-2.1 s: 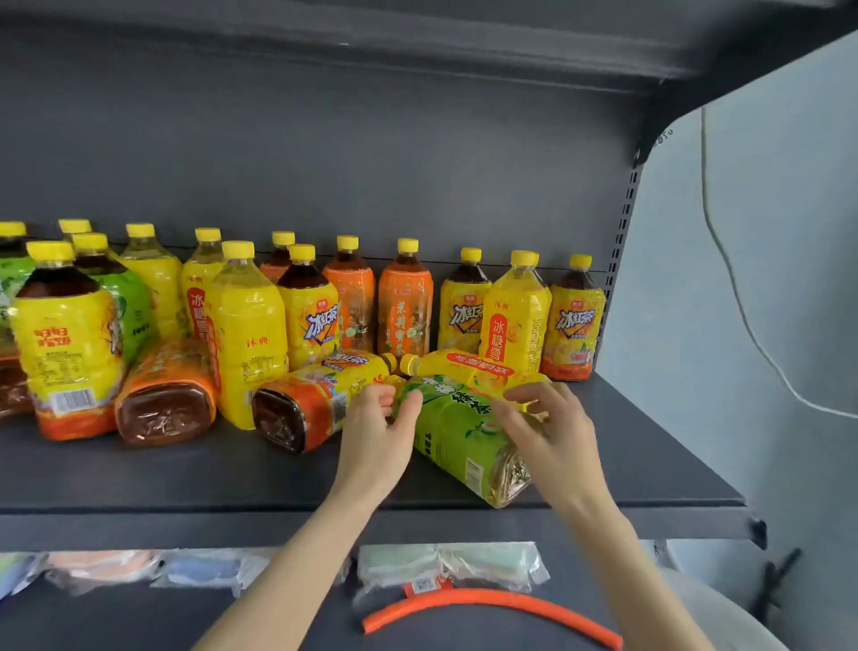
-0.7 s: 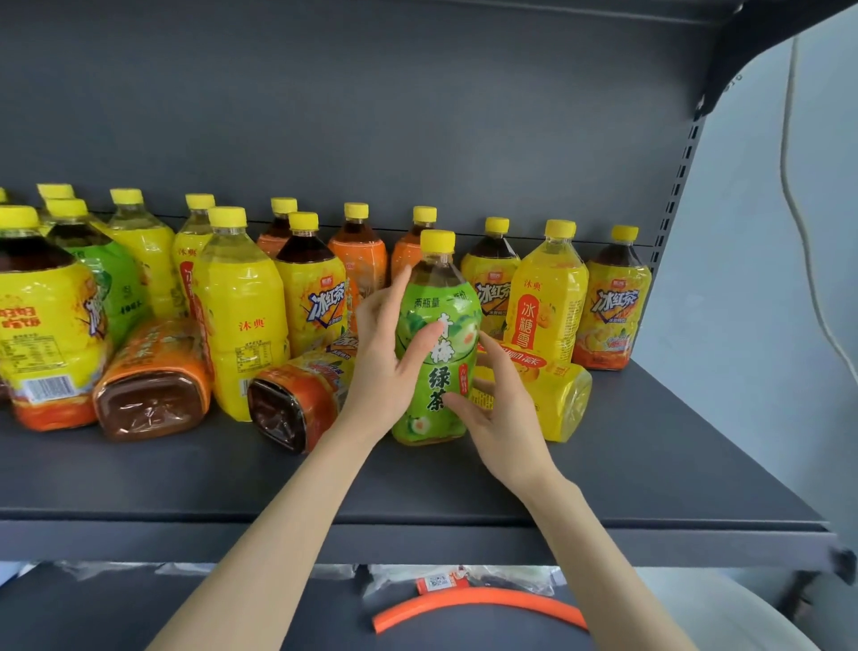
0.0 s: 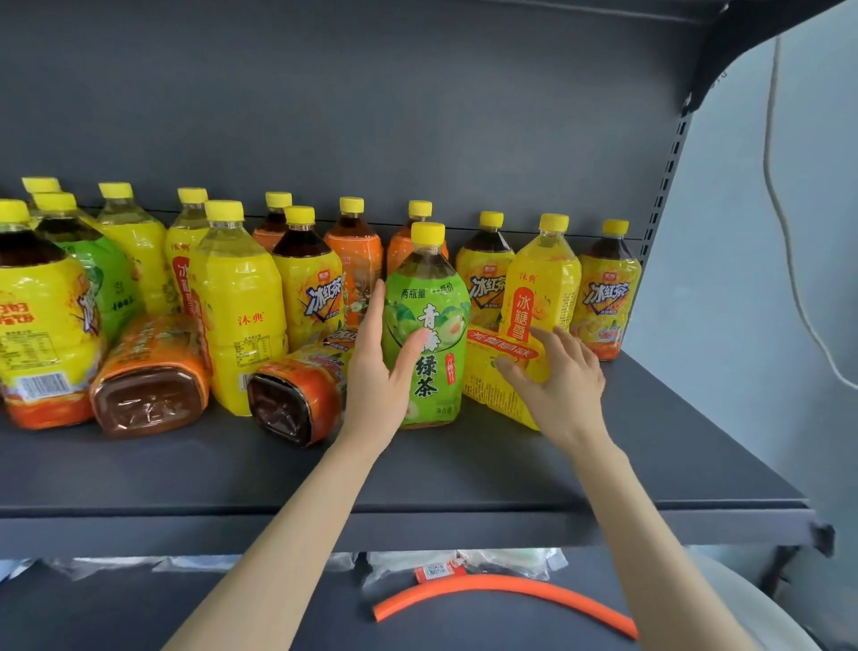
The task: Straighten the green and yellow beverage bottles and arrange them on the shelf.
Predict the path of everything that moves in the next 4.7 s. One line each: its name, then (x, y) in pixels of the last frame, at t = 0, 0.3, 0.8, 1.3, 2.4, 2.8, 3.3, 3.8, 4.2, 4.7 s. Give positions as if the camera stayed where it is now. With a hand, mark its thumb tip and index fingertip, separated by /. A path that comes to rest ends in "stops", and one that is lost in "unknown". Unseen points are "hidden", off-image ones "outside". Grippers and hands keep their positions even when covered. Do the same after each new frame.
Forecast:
yellow pear drink bottle: (507, 376) (509, 382) (575, 418) (608, 413) (542, 341) (534, 335) stops
yellow-label iced black tea bottle: (303, 389) (303, 389) (303, 389) (303, 389) (303, 389) (303, 389) (303, 389) (307, 398) (298, 400) (306, 346)
left hand: (426, 324)/(383, 273) (437, 377)/(410, 352) (519, 368)/(478, 384) (566, 400)/(519, 367) (508, 403)/(492, 360) (414, 427)/(421, 417) (275, 380)/(253, 360) (269, 359)/(262, 394) (263, 378)/(273, 395) (287, 419)/(269, 372)
right hand: (502, 355)/(529, 329) (511, 363)/(533, 343) (568, 382)/(553, 377) (592, 414)/(565, 381) (548, 416)/(572, 358) (503, 432)/(496, 423) (343, 388)/(352, 384) (326, 367)/(351, 411) (324, 378)/(322, 391) (328, 399)/(357, 341)

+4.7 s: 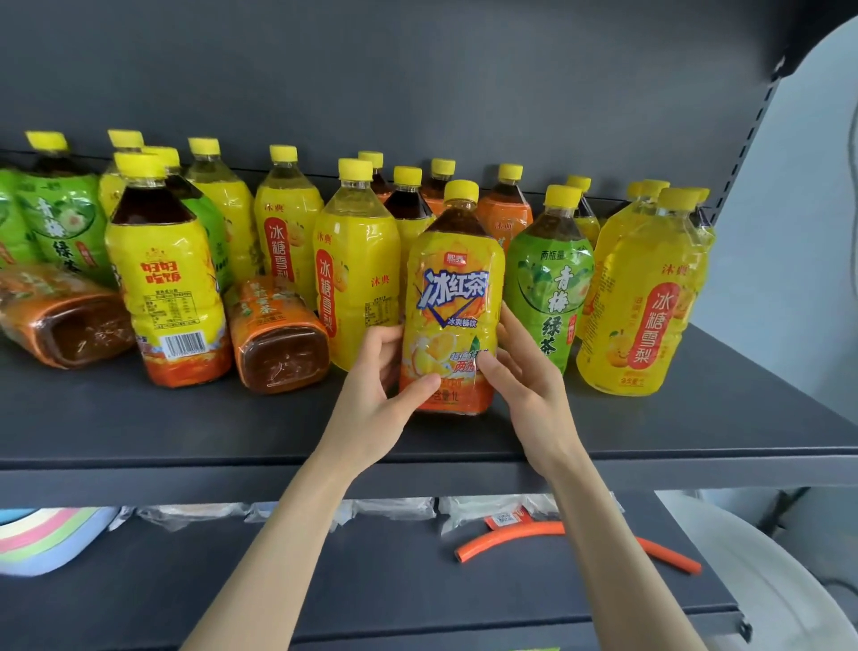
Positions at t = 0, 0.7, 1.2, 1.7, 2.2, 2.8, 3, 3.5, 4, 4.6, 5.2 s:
orange jasmine honey tea bottle: (276, 336) (276, 336) (276, 336) (276, 336) (261, 350) (255, 325) (256, 297) (278, 289) stops
left hand: (442, 374)/(421, 330) (436, 369)/(412, 319) (348, 381)/(352, 384) (240, 326)/(233, 332) (216, 319)/(219, 353) (222, 344)/(224, 340) (233, 361)/(227, 320) (255, 371)/(241, 310) (257, 360)/(242, 310) (65, 332)/(78, 341) outside
right hand: (480, 356)/(494, 302) (472, 348)/(498, 302) (458, 367)/(453, 370) (296, 310)/(323, 318) (275, 310)/(306, 358) (267, 335)/(259, 319) (265, 347)/(285, 307) (275, 325)/(305, 293) (262, 319)/(317, 283) (167, 324)/(166, 329) (11, 274)/(58, 270)

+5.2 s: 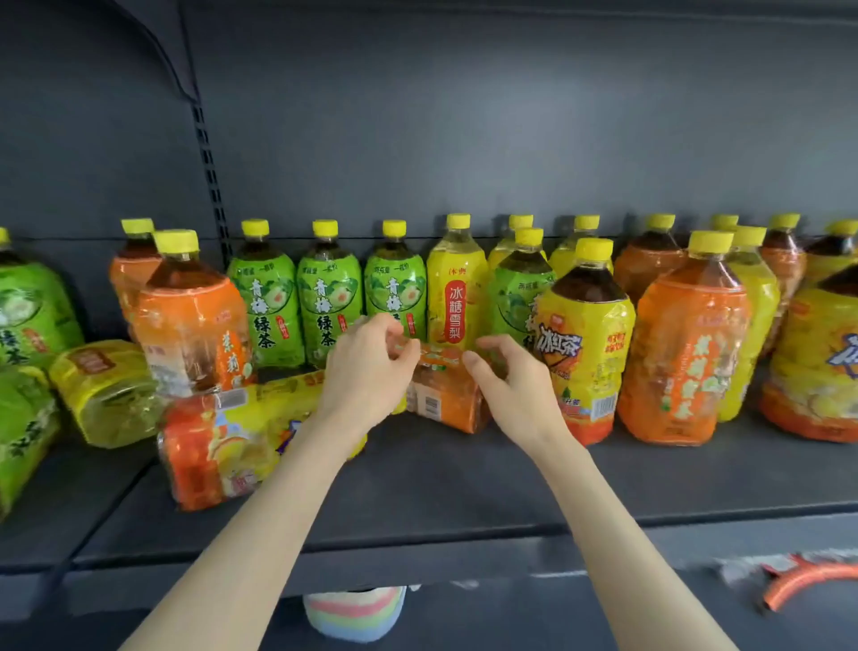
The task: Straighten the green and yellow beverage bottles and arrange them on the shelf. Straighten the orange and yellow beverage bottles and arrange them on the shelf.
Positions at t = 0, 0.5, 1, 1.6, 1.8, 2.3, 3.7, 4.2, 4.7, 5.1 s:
orange jasmine honey tea bottle: (442, 387) (442, 385) (425, 346) (443, 328) (439, 326) stops
yellow-label iced black tea bottle: (255, 436) (255, 436) (255, 436) (255, 436) (255, 436) (255, 436) (286, 390) (300, 368) (319, 354) (319, 353)
left hand: (418, 335)/(404, 325) (418, 338)/(375, 342) (421, 329)/(378, 274) (436, 331)/(415, 260) (432, 326)/(410, 255) (399, 339)/(388, 313) (240, 443)/(229, 371) (287, 417)/(278, 364) (300, 403)/(284, 358) (174, 444)/(184, 443)
right hand: (466, 350)/(473, 342) (454, 351)/(469, 342) (448, 375)/(472, 332) (439, 384)/(475, 326) (440, 380)/(475, 324) (453, 374)/(462, 357) (275, 365)/(323, 291) (230, 351)/(311, 278) (294, 345)/(345, 279) (285, 392)/(280, 390)

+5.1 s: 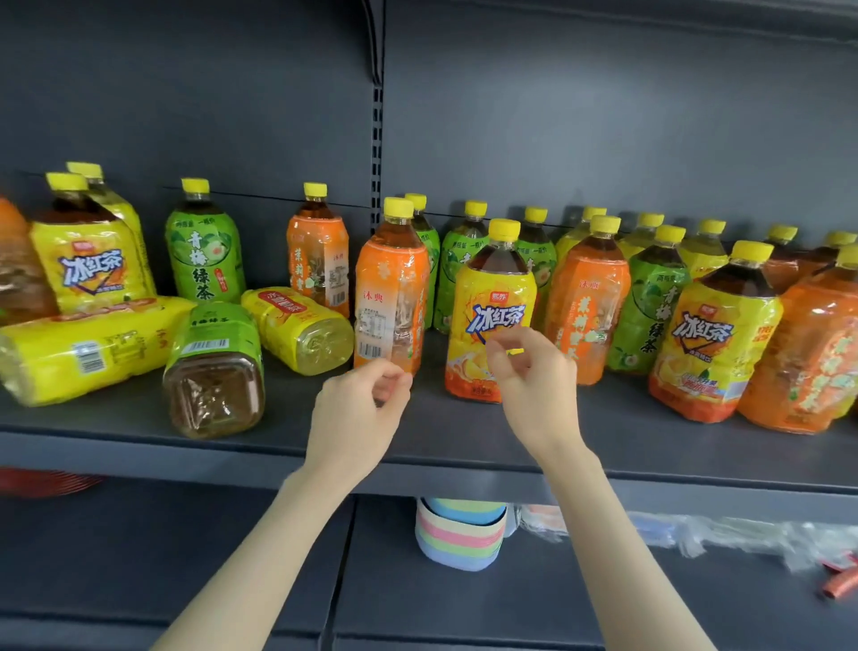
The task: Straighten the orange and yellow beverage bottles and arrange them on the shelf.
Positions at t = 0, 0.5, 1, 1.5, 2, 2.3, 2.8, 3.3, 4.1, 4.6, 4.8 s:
green plum tea bottle: (214, 368) (214, 368) (222, 364) (199, 324) (212, 301) (223, 292) (212, 291) (207, 290) stops
yellow pear drink bottle: (298, 329) (298, 329) (298, 329) (298, 329) (298, 329) (298, 329) (298, 329) (280, 338) (265, 365) (260, 346) (272, 319)
left hand: (407, 373)/(407, 374) (167, 315)/(174, 321) (172, 312)/(201, 322) (136, 307)/(150, 271) (183, 318)/(162, 262) (200, 307)/(179, 260) (186, 310)/(178, 269) (184, 309)/(177, 271) (228, 330)/(258, 369) (240, 371)/(254, 349) (249, 373)/(256, 328)
right hand: (494, 343)/(486, 340) (292, 328)/(282, 332) (215, 324)/(212, 323) (192, 355)/(229, 313) (210, 356)/(240, 294) (214, 343)/(255, 285) (277, 318)/(307, 291) (258, 346)/(289, 324) (250, 338)/(295, 346) (285, 373)/(272, 342) (289, 374)/(293, 326)

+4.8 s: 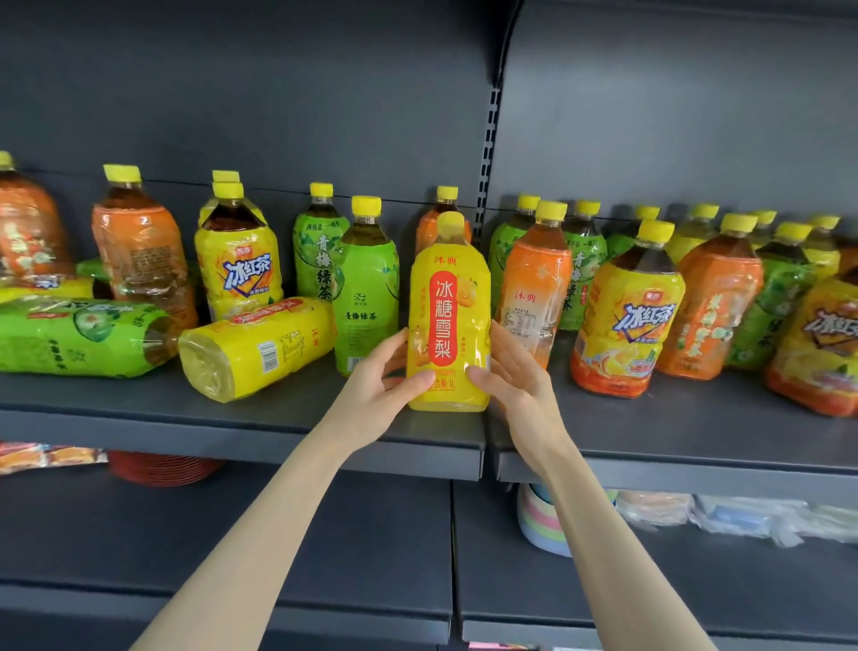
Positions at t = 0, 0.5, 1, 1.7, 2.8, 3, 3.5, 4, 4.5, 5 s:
yellow pear drink bottle: (449, 319) (455, 304) stops
yellow pear drink bottle: (257, 348) (257, 348) (257, 348) (257, 348) (252, 318) (263, 301) (278, 293) (285, 290) stops
left hand: (435, 371)/(427, 328) (431, 366)/(419, 324) (416, 363)/(409, 353) (210, 318)/(206, 312) (193, 356)/(233, 323) (237, 375)/(229, 321) (257, 359)/(263, 326) (240, 349)/(242, 341) (14, 332)/(36, 329) (19, 298)/(39, 287)
right hand: (469, 372)/(476, 326) (457, 337)/(487, 303) (466, 343)/(487, 316) (278, 339)/(285, 348) (248, 317)/(283, 299) (255, 330)/(292, 285) (236, 313)/(318, 271) (273, 317)/(306, 301) (134, 340)/(143, 355) (84, 310)/(147, 355)

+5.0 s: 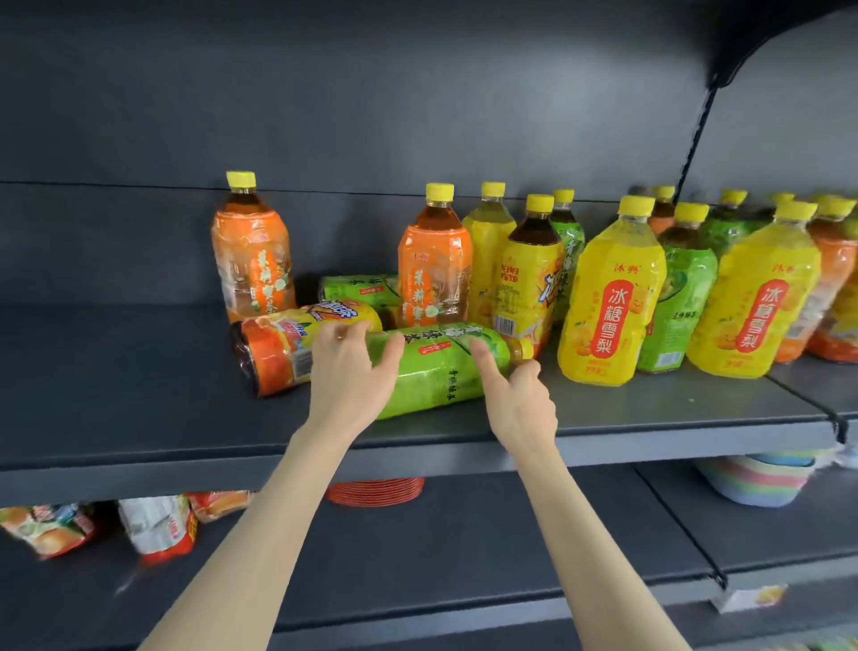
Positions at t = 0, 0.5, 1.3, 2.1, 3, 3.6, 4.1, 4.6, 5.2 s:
green plum tea bottle: (429, 368) (450, 366) (492, 307) stops
yellow-label iced black tea bottle: (295, 345) (295, 345) (295, 345) (295, 345) (308, 346) (211, 304) (179, 281) (197, 271) (197, 266)
green plum tea bottle: (359, 294) (359, 294) (359, 294) (359, 294) (359, 294) (359, 294) (359, 294) (359, 294) (343, 300)
left hand: (402, 331)/(374, 318) (430, 362)/(418, 337) (484, 362)/(458, 321) (466, 350)/(456, 337) (300, 303)/(298, 325) (189, 327)/(199, 306) (203, 326)/(172, 291) (217, 311)/(172, 277) (214, 302)/(169, 273)
right hand: (478, 336)/(506, 375) (475, 323)/(497, 307) (498, 304)/(540, 246) (529, 302)/(533, 280) (342, 310)/(378, 333) (228, 274)/(271, 236) (191, 273)/(207, 216) (256, 285)/(273, 261) (309, 304)/(320, 275)

